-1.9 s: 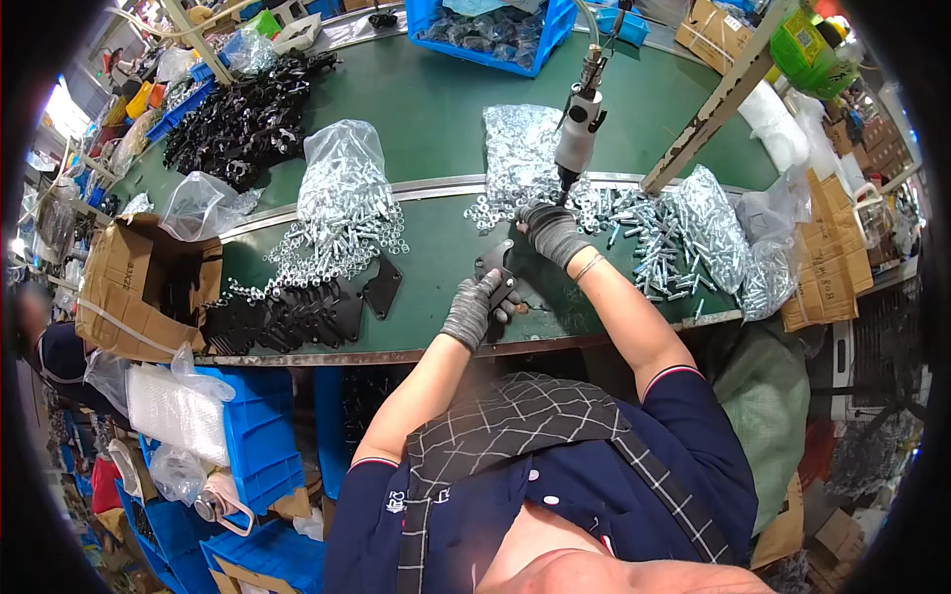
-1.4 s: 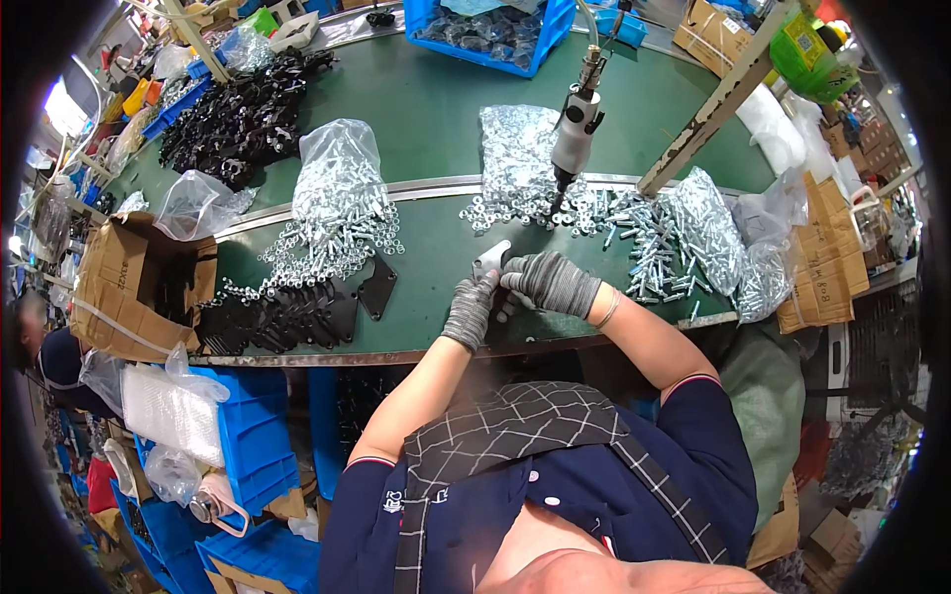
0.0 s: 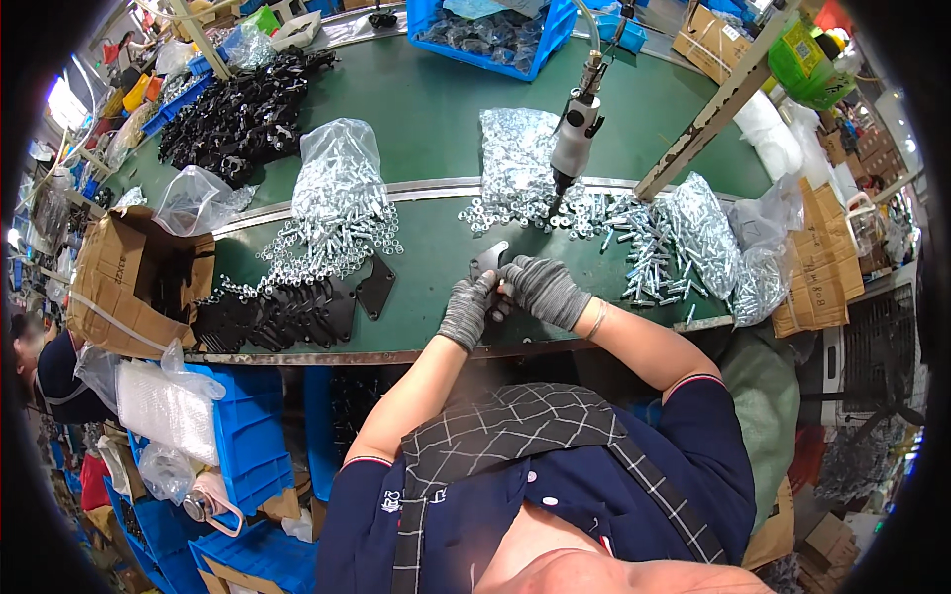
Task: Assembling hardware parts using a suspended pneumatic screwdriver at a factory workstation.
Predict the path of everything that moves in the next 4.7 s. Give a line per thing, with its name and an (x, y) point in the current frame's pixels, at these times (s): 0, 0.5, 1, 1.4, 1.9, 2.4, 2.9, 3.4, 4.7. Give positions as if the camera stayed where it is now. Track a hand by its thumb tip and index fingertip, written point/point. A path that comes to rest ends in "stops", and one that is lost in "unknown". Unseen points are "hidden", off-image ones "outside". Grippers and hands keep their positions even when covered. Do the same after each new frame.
pneumatic screwdriver: (575, 137) (575, 137) (575, 137) (575, 137) (575, 137) (575, 137) (575, 137) (578, 133) (543, 233)
right hand: (504, 287)/(509, 280) (510, 284)/(504, 280) (511, 289)/(506, 286) (505, 286)/(506, 280) (504, 290)/(505, 284) (508, 300)/(509, 289) (502, 293)/(511, 280) (559, 140)/(568, 111) (511, 248)/(524, 213)

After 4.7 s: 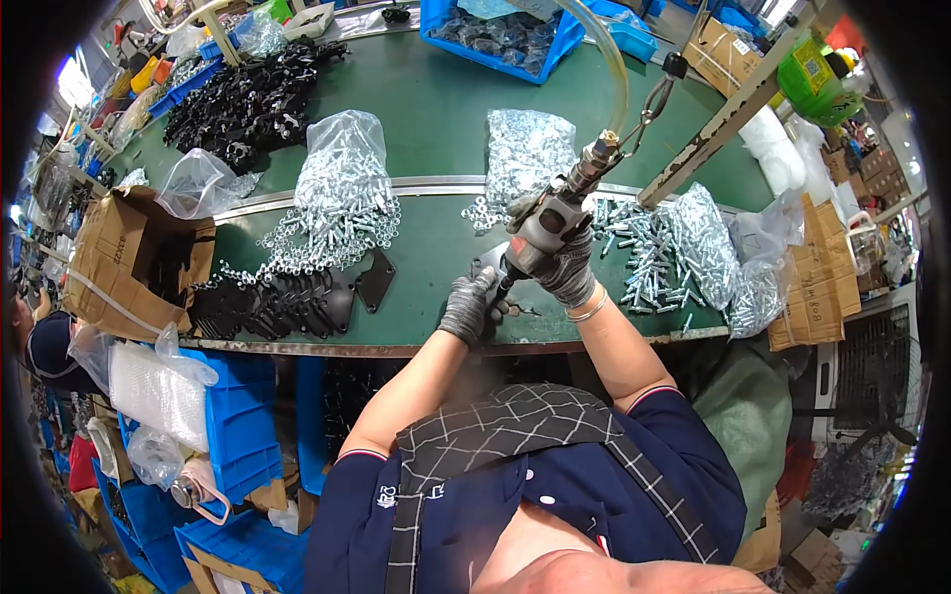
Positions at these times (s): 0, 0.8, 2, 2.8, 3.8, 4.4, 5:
pneumatic screwdriver: (545, 232) (591, 175) (588, 132) stops
black metal plate: (489, 266) (374, 391) hidden hidden hidden hidden hidden
black metal plate: (374, 281) (374, 281) (461, 276) (454, 267) (480, 264) stops
left hand: (490, 267)/(498, 279) (378, 344)/(369, 326) (453, 278)/(470, 296) (453, 270)/(468, 279) (482, 272)/(490, 283) stops
right hand: (513, 245)/(527, 211) (552, 181)/(583, 159) (494, 297)/(485, 287) (503, 231)/(505, 224) (503, 290)/(498, 280) (495, 289)/(495, 281) (591, 130)/(592, 111)

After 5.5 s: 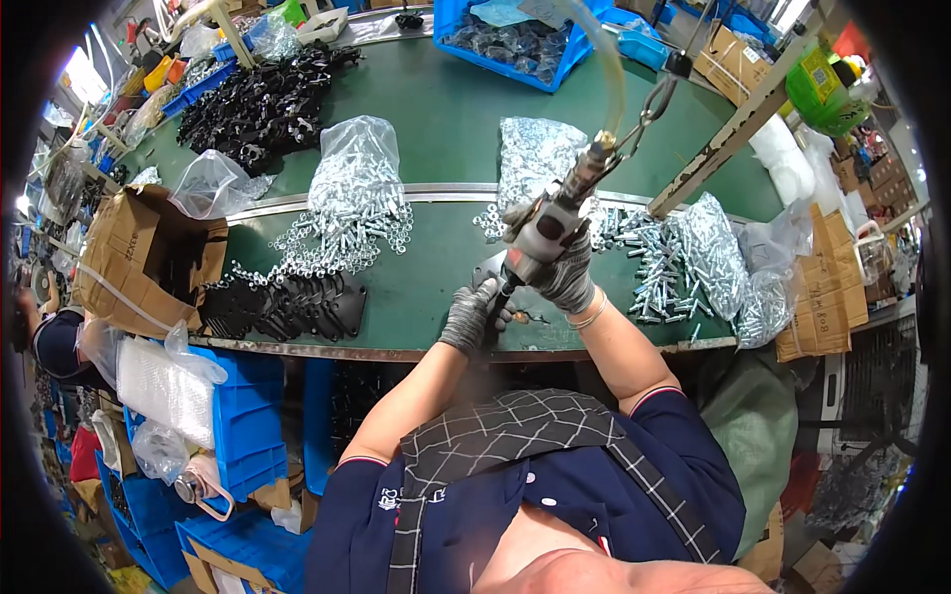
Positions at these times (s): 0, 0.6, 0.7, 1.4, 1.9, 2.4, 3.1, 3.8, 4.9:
pneumatic screwdriver: (544, 238) (528, 249) (534, 249) (602, 155) stops
black metal plate: hidden hidden hidden (350, 288) (367, 265) (475, 282) (465, 282) (464, 282) (454, 286)
silver bolt: hidden hidden hidden hidden hidden (500, 294) (482, 304) (482, 302) (469, 302)
left hand: (495, 282)/(502, 289) (495, 280)/(502, 287) (483, 282)/(491, 289) (355, 315)/(336, 289) (361, 288)/(351, 282) (475, 285)/(487, 301) (453, 294)/(477, 293) stops
right hand: (511, 248)/(520, 208) (502, 266)/(515, 224) (516, 261)/(528, 219) (592, 215)/(597, 182) (629, 236)/(627, 229) (515, 303)/(506, 292) (496, 309)/(499, 301) (501, 314)/(498, 307) (487, 312)/(483, 298)

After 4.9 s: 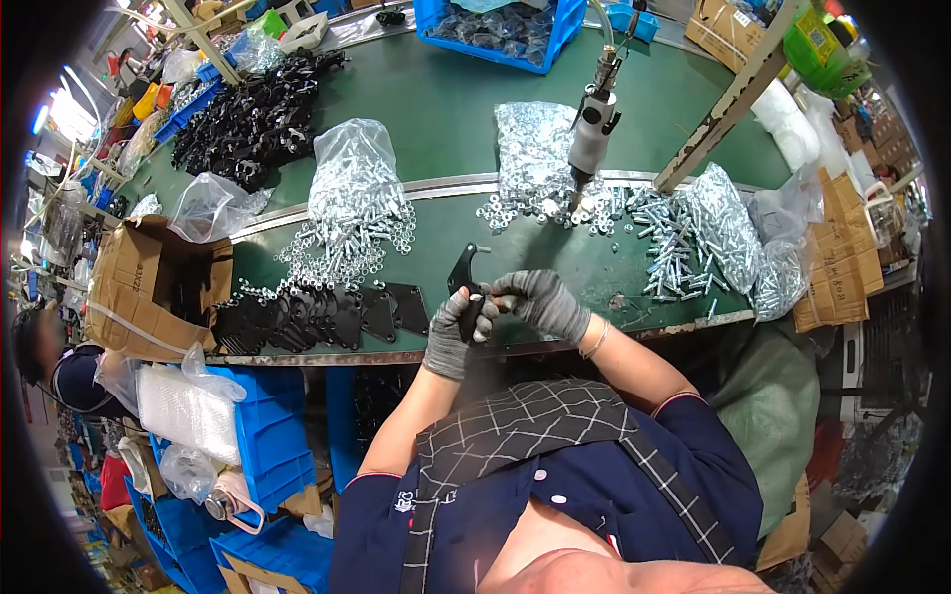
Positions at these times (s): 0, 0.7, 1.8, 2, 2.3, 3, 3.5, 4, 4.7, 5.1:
pneumatic screwdriver: (593, 135) (593, 135) (596, 131) (576, 143) (548, 217) (550, 220) (591, 156) (594, 133) stops
black metal plate: (465, 282) (498, 258) (501, 256) (502, 257) (498, 260) (504, 271) hidden hidden hidden hidden
black metal plate: (407, 307) (407, 307) (407, 307) (407, 307) (407, 307) (407, 307) (406, 301) (414, 295) (478, 276) (474, 279)
silver bolt: (481, 297) (515, 274) hidden hidden hidden hidden hidden hidden hidden hidden
left hand: (459, 287)/(483, 289) (501, 260)/(514, 269) (507, 262)/(515, 273) (506, 262)/(516, 272) (506, 263)/(516, 274) (497, 273)/(503, 282) (428, 316)/(383, 295) (424, 317)/(407, 292) (479, 283)/(493, 291) (462, 286)/(485, 286)
right hand: (501, 306)/(495, 292) (523, 246)/(523, 241) (597, 126)/(613, 101) (564, 155)/(564, 125) (514, 238)/(524, 190) (521, 234)/(532, 188) (576, 174)/(588, 141) (652, 235)/(649, 218) (522, 287)/(518, 287) (507, 295)/(506, 302)

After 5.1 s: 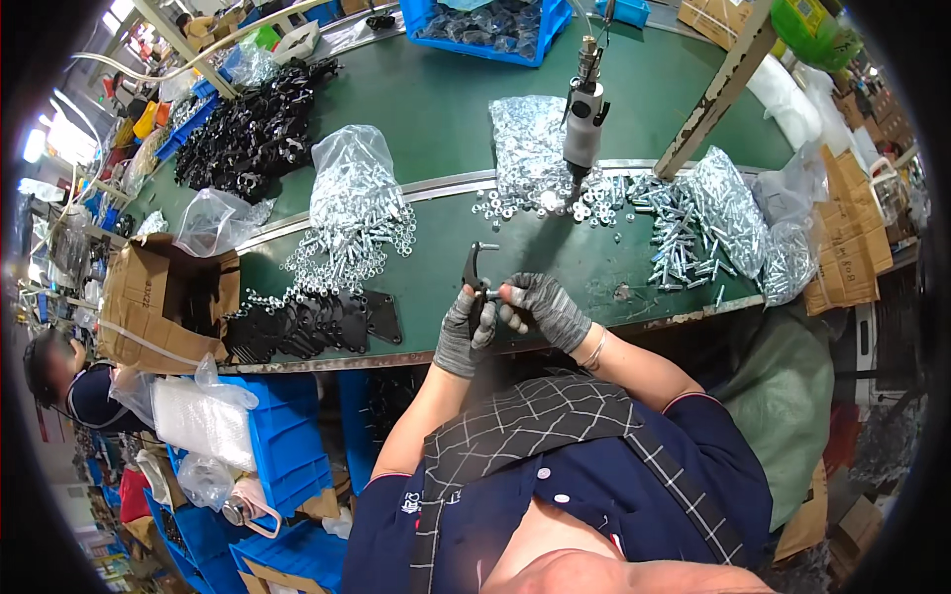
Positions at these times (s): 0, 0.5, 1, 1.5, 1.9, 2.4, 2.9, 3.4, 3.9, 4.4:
black metal plate: (474, 278) (474, 278) (470, 280) (452, 277) (454, 274) (503, 257) (484, 263) (479, 276) (476, 271) (482, 263)
silver bolt: (493, 294) (489, 296) (489, 299) (471, 292) (473, 281) (517, 277) (502, 275) (495, 300) (494, 290) hidden
left hand: (463, 284)/(486, 284) (465, 290)/(490, 288) (461, 289)/(490, 284) (454, 285)/(475, 287) (462, 275)/(470, 282) (510, 268)/(515, 280) (492, 267)/(503, 278) (467, 290)/(494, 291) (476, 279)/(498, 284) (488, 270)/(498, 278)
right hand: (507, 292)/(507, 298) (505, 302)/(508, 296) (502, 303)/(502, 294) (505, 259)/(497, 247) (491, 234)/(479, 218) (529, 233)/(520, 220) (524, 281)/(518, 267) (514, 306)/(502, 290) (519, 295)/(512, 285) (532, 226)/(529, 221)

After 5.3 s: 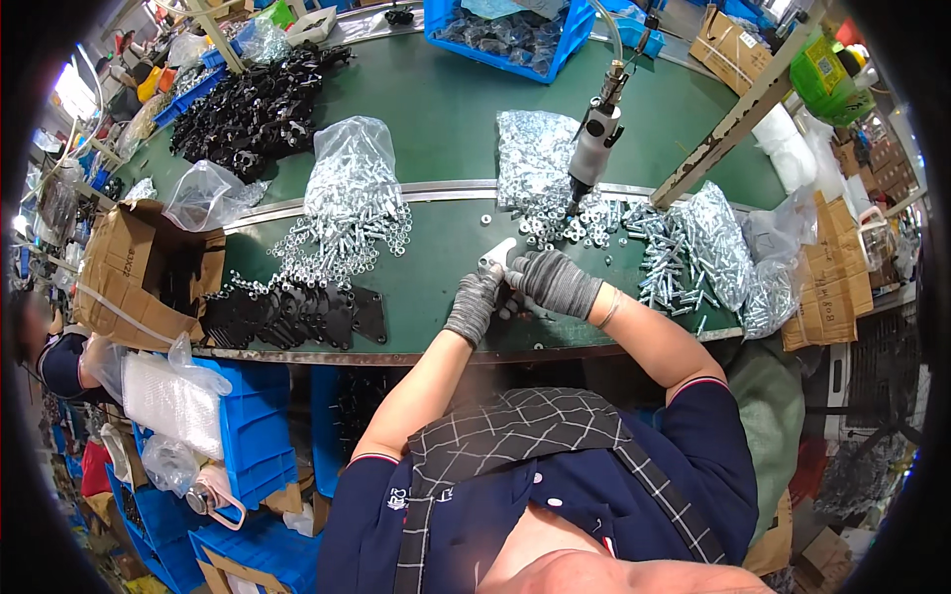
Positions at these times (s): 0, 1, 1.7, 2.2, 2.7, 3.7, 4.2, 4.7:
pneumatic screwdriver: (594, 146) (584, 144) (549, 237) (582, 200) (590, 159) stops
black metal plate: (496, 260) (499, 261) (498, 262) (431, 331) hidden hidden hidden hidden
black metal plate: (369, 313) (369, 313) (369, 313) (369, 313) (372, 310) (469, 278) stops
left hand: (501, 265)/(510, 277) (502, 263)/(512, 275) (499, 264)/(508, 278) (430, 339)/(431, 343) (390, 330)/(356, 300) (464, 281)/(482, 289) (454, 290)/(478, 285) (455, 288)/(477, 287)
right hand: (518, 283)/(514, 275) (558, 152)/(572, 121) (517, 251)/(532, 209) (558, 216)/(577, 177) (599, 213)/(606, 184) (515, 302)/(514, 294) (503, 306)/(504, 298) (501, 308)/(495, 294)

